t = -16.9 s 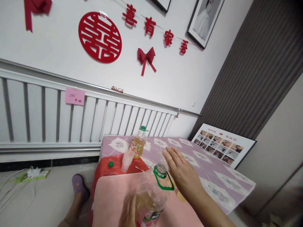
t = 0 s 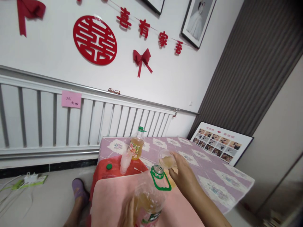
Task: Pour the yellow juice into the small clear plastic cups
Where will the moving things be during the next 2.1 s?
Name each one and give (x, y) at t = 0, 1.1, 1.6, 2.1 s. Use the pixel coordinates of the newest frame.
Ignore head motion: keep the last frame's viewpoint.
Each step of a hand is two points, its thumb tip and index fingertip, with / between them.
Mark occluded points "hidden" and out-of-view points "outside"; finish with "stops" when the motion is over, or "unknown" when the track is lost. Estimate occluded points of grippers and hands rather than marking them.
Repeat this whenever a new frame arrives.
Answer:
left hand: (125, 213)/(118, 189) (134, 216)/(125, 191) (132, 214)/(124, 189) (137, 216)/(128, 191)

